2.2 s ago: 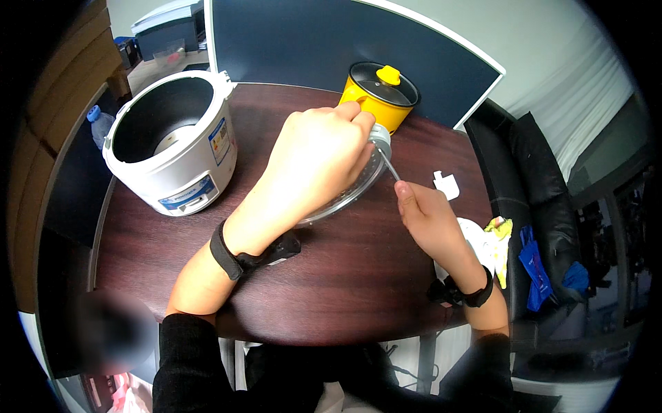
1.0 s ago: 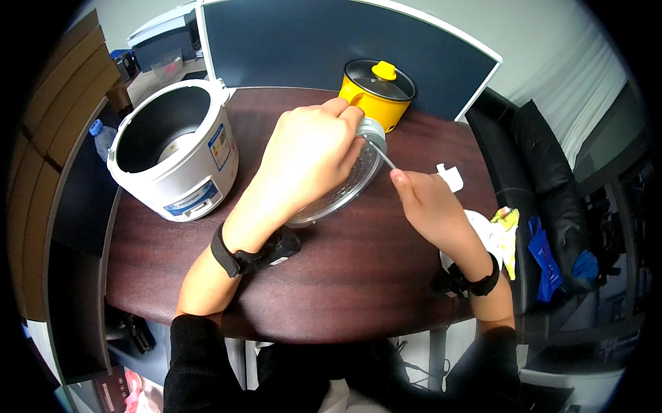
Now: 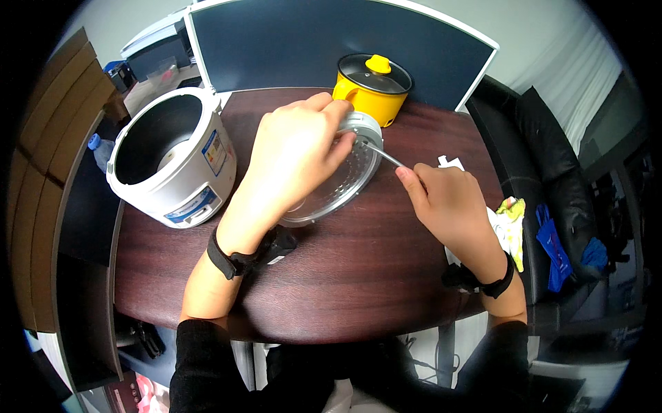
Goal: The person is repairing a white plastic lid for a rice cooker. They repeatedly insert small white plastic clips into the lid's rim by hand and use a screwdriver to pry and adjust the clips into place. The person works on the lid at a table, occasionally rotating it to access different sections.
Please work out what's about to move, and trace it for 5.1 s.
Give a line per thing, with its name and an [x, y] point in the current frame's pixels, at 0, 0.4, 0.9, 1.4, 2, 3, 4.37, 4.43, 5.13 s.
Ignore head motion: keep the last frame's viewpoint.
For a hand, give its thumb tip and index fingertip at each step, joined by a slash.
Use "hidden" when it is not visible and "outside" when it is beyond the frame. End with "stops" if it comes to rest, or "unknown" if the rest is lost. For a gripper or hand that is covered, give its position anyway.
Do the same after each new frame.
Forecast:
white rice cooker lid with metal inner plate: [337, 178] [337, 177] [339, 178] [338, 179] [344, 182] [339, 175] [377, 179] [378, 179] [363, 176]
gray-handled screwdriver: [404, 168] [395, 165] [392, 198] [391, 205] [402, 166] [398, 172] [440, 161] [439, 165] [422, 182]
left hand: [348, 135]/[343, 113] [346, 138]/[345, 114] [347, 138]/[344, 117] [348, 140]/[344, 117] [351, 144]/[349, 120] [355, 145]/[340, 120] [363, 174]/[347, 152] [368, 176]/[356, 148] [372, 154]/[362, 129]
right hand: [399, 170]/[419, 191] [390, 165]/[408, 190] [380, 168]/[394, 212] [379, 170]/[391, 212] [394, 168]/[417, 190] [394, 162]/[404, 205] [401, 166]/[416, 144] [396, 168]/[412, 144] [419, 182]/[426, 194]

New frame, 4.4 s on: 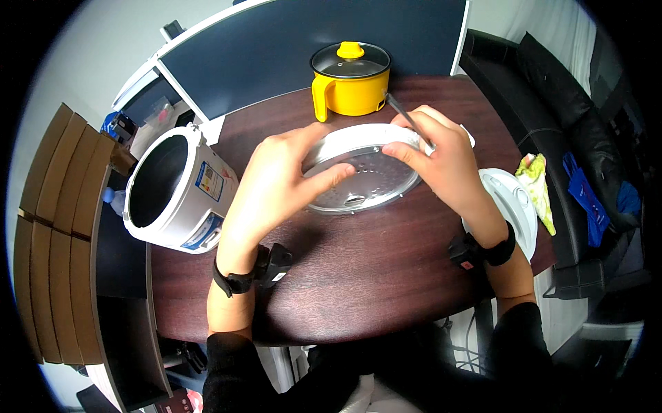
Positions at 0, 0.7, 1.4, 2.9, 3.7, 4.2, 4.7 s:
white rice cooker lid with metal inner plate: [362, 170] [346, 172] [348, 176] [339, 168] [337, 175] [338, 174] [332, 175]
gray-handled screwdriver: [426, 139] [411, 162] [411, 168] [390, 179] [392, 174] [392, 174] [391, 202]
left hand: [349, 171]/[333, 144] [348, 148]/[334, 124] [354, 152]/[340, 127] [338, 149]/[324, 129] [339, 152]/[325, 126] [340, 155]/[327, 126] [332, 149]/[318, 131]
right hand: [378, 154]/[392, 124] [407, 164]/[420, 174] [407, 172]/[421, 180] [380, 173]/[400, 207] [384, 175]/[405, 193] [385, 173]/[407, 198] [371, 174]/[387, 214]

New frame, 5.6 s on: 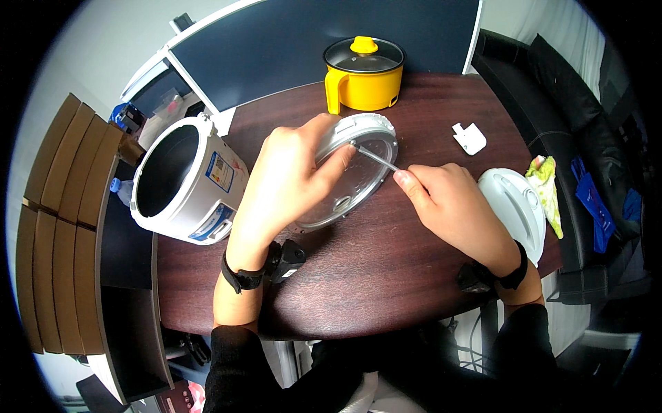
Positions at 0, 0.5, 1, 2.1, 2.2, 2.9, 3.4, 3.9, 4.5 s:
gray-handled screwdriver: [401, 173] [394, 207] [394, 165] [394, 171] [395, 167] [392, 171] [395, 199] [399, 171] [396, 173]
left hand: [351, 149]/[340, 125] [347, 146]/[332, 123] [346, 146]/[332, 123] [351, 147]/[336, 122] [350, 148]/[336, 123] [348, 150]/[335, 126] [340, 143]/[325, 127] [343, 148]/[330, 129] [351, 156]/[339, 133]
right hand: [396, 174]/[412, 195] [377, 177]/[393, 217] [388, 167]/[409, 189] [384, 170]/[403, 200] [389, 168]/[408, 193] [385, 172]/[401, 198] [374, 165]/[398, 207] [392, 174]/[412, 194] [390, 177]/[410, 197]

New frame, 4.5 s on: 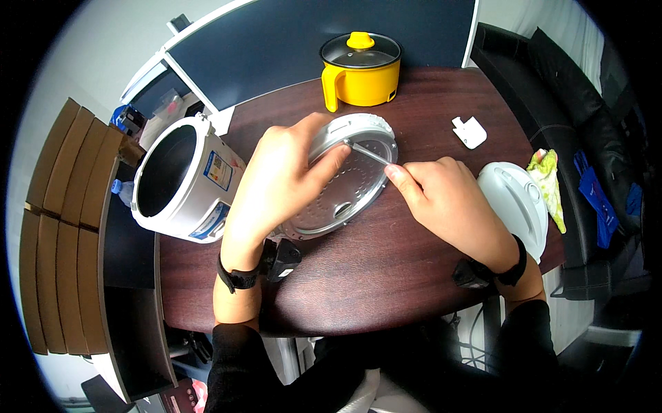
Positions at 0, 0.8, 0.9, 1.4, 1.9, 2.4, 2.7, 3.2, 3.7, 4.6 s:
gray-handled screwdriver: [394, 167] [393, 204] [393, 207] [387, 164] [396, 166] [399, 206] [397, 159] [418, 165] [443, 181] [468, 160]
left hand: [347, 151]/[335, 129] [342, 145]/[325, 128] [343, 144]/[327, 124] [343, 144]/[327, 125] [350, 148]/[333, 131] [346, 145]/[327, 132] [346, 143]/[328, 122] [346, 149]/[332, 127] [342, 149]/[336, 116] [345, 146]/[342, 111]
right hand: [387, 171]/[409, 192] [370, 164]/[394, 213] [373, 165]/[396, 216] [378, 162]/[394, 195] [387, 165]/[413, 198] [377, 162]/[402, 215] [387, 160]/[410, 191] [416, 165]/[428, 178] [455, 202]/[434, 173] [486, 180]/[479, 153]

